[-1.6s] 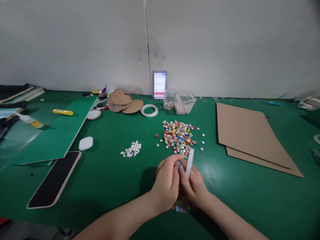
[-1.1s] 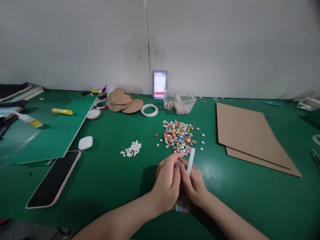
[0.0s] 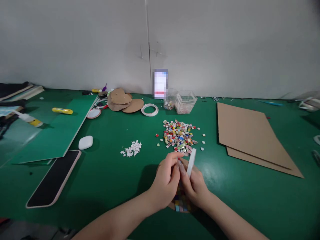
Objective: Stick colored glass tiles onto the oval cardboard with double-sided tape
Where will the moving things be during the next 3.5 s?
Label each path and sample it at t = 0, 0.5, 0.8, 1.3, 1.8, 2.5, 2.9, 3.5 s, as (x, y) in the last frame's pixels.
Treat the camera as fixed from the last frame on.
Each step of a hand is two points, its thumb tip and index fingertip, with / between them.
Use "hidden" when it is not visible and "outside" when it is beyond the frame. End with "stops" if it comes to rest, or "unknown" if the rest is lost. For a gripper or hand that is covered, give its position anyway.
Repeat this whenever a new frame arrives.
right hand: (179, 170)/(177, 178) (181, 169)/(179, 179) (181, 169)/(173, 173) (181, 167)/(175, 174) (179, 168)/(175, 174) (180, 168)/(176, 173) (181, 170)/(179, 178) (182, 168)/(176, 173)

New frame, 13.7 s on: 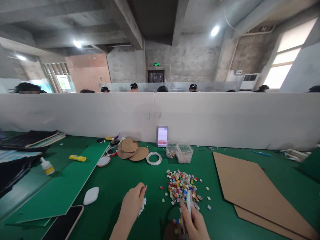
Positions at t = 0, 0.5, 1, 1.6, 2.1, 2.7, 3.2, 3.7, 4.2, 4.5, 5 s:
left hand: (145, 187)/(145, 193) (143, 188)/(144, 193) (142, 188)/(145, 189) (143, 188)/(144, 187) (142, 189)/(145, 188) (142, 188)/(144, 189) (143, 187)/(144, 188) (140, 194)/(144, 189) (139, 196)/(145, 189) (141, 193)/(145, 188) (144, 191)/(147, 189)

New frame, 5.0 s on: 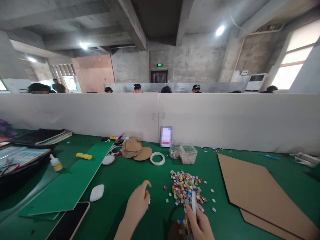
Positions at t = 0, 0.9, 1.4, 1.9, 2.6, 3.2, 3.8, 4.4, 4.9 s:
white double-sided tape roll: (194, 205) (186, 213) (181, 218) (176, 204) (180, 201) (175, 207) stops
left hand: (148, 190)/(151, 188) (172, 197)/(178, 204) (181, 223)/(186, 205) (169, 195)/(172, 187) (170, 193)/(175, 189) (167, 185)/(170, 197) (169, 191)/(170, 201) (171, 194)/(170, 203) (171, 192)/(169, 202)

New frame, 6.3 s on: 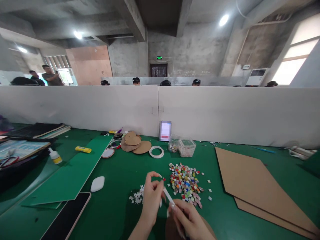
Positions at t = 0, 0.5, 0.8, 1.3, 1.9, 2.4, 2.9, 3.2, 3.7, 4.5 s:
white double-sided tape roll: (169, 199) (175, 189) (178, 188) (181, 191) (180, 192) (178, 192) (179, 191) (180, 193) (183, 194) (184, 199)
left hand: (159, 177)/(154, 175) (167, 178)/(168, 178) (169, 181)/(169, 184) (172, 190)/(174, 189) (170, 190)/(172, 193) (171, 188)/(174, 192) (172, 188)/(175, 193) (172, 188)/(174, 192) (173, 189)/(175, 192) (179, 197)/(184, 198)
right hand: (173, 207)/(173, 222) (179, 197)/(172, 202) (179, 197)/(174, 201) (177, 202)/(174, 209) (176, 204)/(173, 210) (177, 198)/(174, 207) (180, 194)/(174, 198) (184, 192)/(177, 195) (185, 196)/(183, 199) (181, 196)/(176, 201)

